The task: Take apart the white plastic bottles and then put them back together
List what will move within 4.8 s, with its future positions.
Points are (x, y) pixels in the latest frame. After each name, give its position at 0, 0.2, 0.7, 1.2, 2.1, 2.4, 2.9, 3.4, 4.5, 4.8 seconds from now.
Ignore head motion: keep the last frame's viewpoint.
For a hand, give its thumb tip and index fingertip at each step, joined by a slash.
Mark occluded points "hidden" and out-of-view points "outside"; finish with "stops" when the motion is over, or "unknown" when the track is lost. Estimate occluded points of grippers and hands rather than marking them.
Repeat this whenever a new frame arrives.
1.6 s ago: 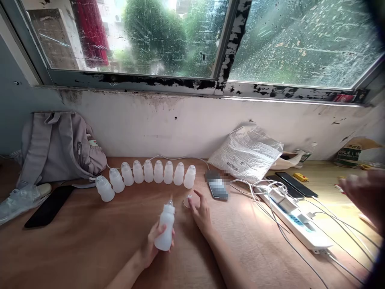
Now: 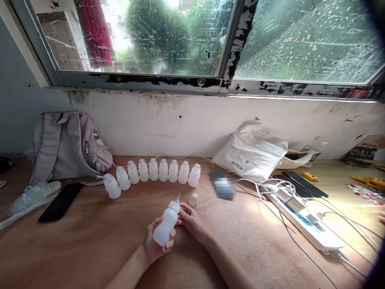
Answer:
white plastic bottle body: (165, 227) (168, 226) (169, 226) (113, 203) (100, 200) stops
white screw ring: (174, 207) (176, 207) (178, 207) (179, 206) (177, 210) (176, 215) (173, 220) (173, 219) (167, 219) (150, 206)
clear silicone nipple: (178, 199) (180, 199) (183, 201) (183, 202) (181, 209) (180, 215) (175, 219) (175, 219) (169, 220) (173, 223)
left hand: (164, 215)/(180, 222) (165, 215)/(179, 221) (167, 215)/(180, 223) (120, 206)/(118, 199) (118, 204)/(96, 197) (174, 229)/(176, 206) (176, 225)/(177, 213) (177, 226)/(176, 213) (173, 223)/(173, 217) (155, 207)/(152, 198)
right hand: (181, 211)/(177, 206) (185, 205)/(179, 205) (184, 208)/(179, 203) (184, 207)/(181, 202) (180, 212)/(181, 207) (177, 217)/(181, 215) (174, 218)/(177, 221) (175, 217)/(180, 221) (172, 216)/(176, 221) (172, 214)/(177, 214)

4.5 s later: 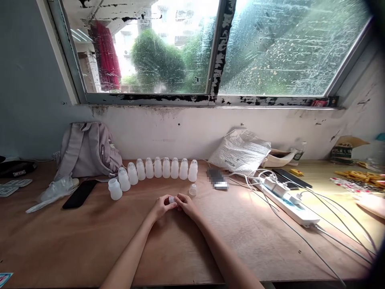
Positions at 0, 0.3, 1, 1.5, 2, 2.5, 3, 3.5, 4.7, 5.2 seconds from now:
white plastic bottle body: (124, 181) (124, 181) (124, 181) (124, 181) (124, 181) (125, 179) (135, 174) (166, 198) (176, 211) (177, 210)
clear bottle cap: (122, 171) (122, 171) (122, 171) (122, 171) (122, 171) (136, 175) (151, 179) (168, 184) (181, 188) (183, 187)
white screw ring: (171, 200) (157, 191) (143, 190) stops
white screw ring: (122, 174) (122, 174) (122, 174) (122, 174) (122, 174) (136, 179) (152, 183) (168, 188) (180, 194) (180, 195)
clear silicone nipple: (173, 200) (176, 203) (167, 191) stops
left hand: (176, 203)/(176, 201) (161, 191)/(158, 186) (145, 190)/(141, 183) (147, 193)/(145, 188) (146, 192)/(144, 184) (130, 169)/(126, 162) (143, 174)/(138, 163) (174, 198)/(168, 189) (179, 204)/(183, 205) (184, 208)/(181, 201)
right hand: (175, 196)/(179, 203) (175, 197)/(179, 198) (169, 190)/(170, 181) (173, 187)/(172, 185) (181, 184)/(181, 181) (177, 190)/(176, 189) (178, 190)/(176, 189) (181, 185)/(177, 187) (178, 183)/(178, 187) (177, 184)/(179, 187)

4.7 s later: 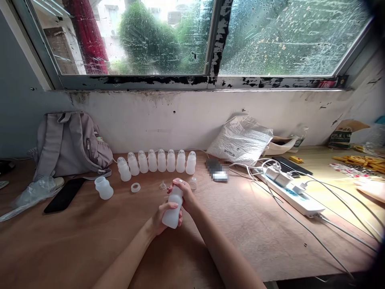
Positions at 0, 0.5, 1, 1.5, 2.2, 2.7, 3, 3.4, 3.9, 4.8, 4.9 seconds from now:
white plastic bottle body: (173, 210) (174, 208) (174, 212) (166, 205) (171, 212) (165, 216) (159, 211) (162, 207) (166, 210) (174, 215) (173, 216)
clear bottle cap: (178, 186) (179, 185) (183, 183) (186, 182) stops
white screw ring: (177, 192) (177, 193) (176, 195) (165, 187) (174, 195) (172, 195) (166, 191) (167, 188) (173, 192) (178, 189) (180, 188)
clear silicone nipple: hidden hidden (178, 187) (164, 180) (176, 185) (177, 185) (169, 182) (170, 181) (177, 186) (180, 183) (183, 182)
left hand: (176, 204)/(180, 205) (181, 208)/(178, 199) (182, 207)/(178, 204) (171, 197)/(171, 198) (177, 206)/(177, 208) (165, 203)/(177, 209) (157, 197)/(167, 204) (164, 199)/(172, 200) (166, 193)/(178, 202) (175, 202)/(181, 202) (174, 207)/(176, 200)

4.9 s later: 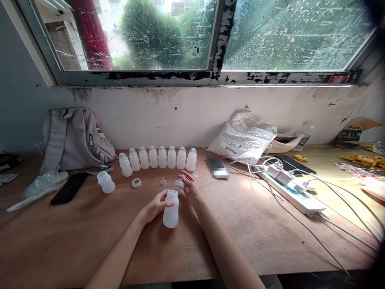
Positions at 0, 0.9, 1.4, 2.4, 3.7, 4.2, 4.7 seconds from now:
white plastic bottle body: (171, 210) (116, 173) stops
white screw ring: (180, 184) (171, 192) (172, 192) (165, 193) (144, 181) stops
clear silicone nipple: (182, 178) (174, 187) (174, 187) (167, 192) (169, 179) (168, 178) (171, 179)
left hand: (173, 201)/(175, 195) (121, 169)/(115, 162) (124, 168)/(116, 162) (165, 198)/(168, 189) (144, 184)/(146, 177) (145, 184)/(144, 178) (144, 183)/(141, 177)
right hand: (182, 176)/(181, 171) (173, 183)/(173, 179) (172, 183)/(172, 182) (165, 194)/(167, 195) (174, 182)/(172, 184) (171, 179)/(170, 182) (174, 175)/(173, 175)

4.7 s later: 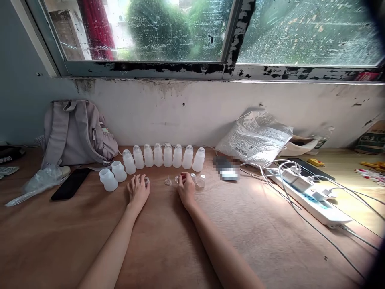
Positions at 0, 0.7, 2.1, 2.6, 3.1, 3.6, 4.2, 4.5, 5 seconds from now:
white plastic bottle body: (129, 164) (129, 164) (129, 164) (129, 164) (129, 164) (129, 164) (128, 164) (131, 159) (166, 185)
clear bottle cap: (127, 153) (127, 153) (127, 153) (127, 153) (127, 153) (127, 153) (142, 161) (151, 165) (167, 173)
white screw ring: (128, 157) (128, 157) (128, 157) (128, 157) (128, 157) (128, 157) (143, 165) (152, 169) (167, 177)
left hand: (147, 183)/(145, 176) (146, 183)/(139, 173) (167, 191)/(165, 179) (168, 192)/(164, 179) (170, 193)/(167, 179) (168, 191)/(167, 179) (129, 153)/(125, 152) (133, 155)/(127, 147) (174, 189)/(167, 178)
right hand: (181, 176)/(179, 175) (177, 179)/(175, 178) (175, 181)/(173, 178) (173, 181)/(171, 178) (174, 180)/(172, 178) (175, 180)/(173, 176) (179, 183)/(176, 181) (181, 183)/(177, 181) (184, 179)/(181, 174)

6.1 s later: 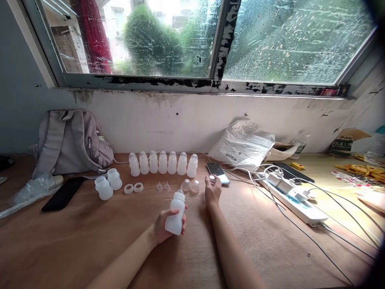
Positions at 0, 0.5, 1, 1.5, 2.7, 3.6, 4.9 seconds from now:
white plastic bottle body: (176, 217) (171, 211) (173, 212) (173, 213) (161, 214) (174, 218) (125, 170)
clear bottle cap: (212, 180) (207, 184) (204, 187) stops
white screw ring: (179, 197) (172, 192) (173, 193) (174, 194) (169, 192) (185, 194) (176, 205)
clear silicone nipple: (181, 189) (173, 184) (174, 186) (174, 187) (172, 183) (188, 190) (177, 200)
left hand: (178, 210)/(186, 207) (174, 202)/(180, 201) (175, 204)/(181, 203) (178, 207)/(182, 203) (162, 203)/(175, 205) (176, 207)/(180, 197) (129, 167)/(123, 162)
right hand: (208, 177)/(211, 175) (202, 182)/(204, 179) (201, 192)/(203, 176) (202, 185)/(204, 174) (178, 192)/(174, 188) (188, 184)/(186, 183) (170, 199)/(172, 200)

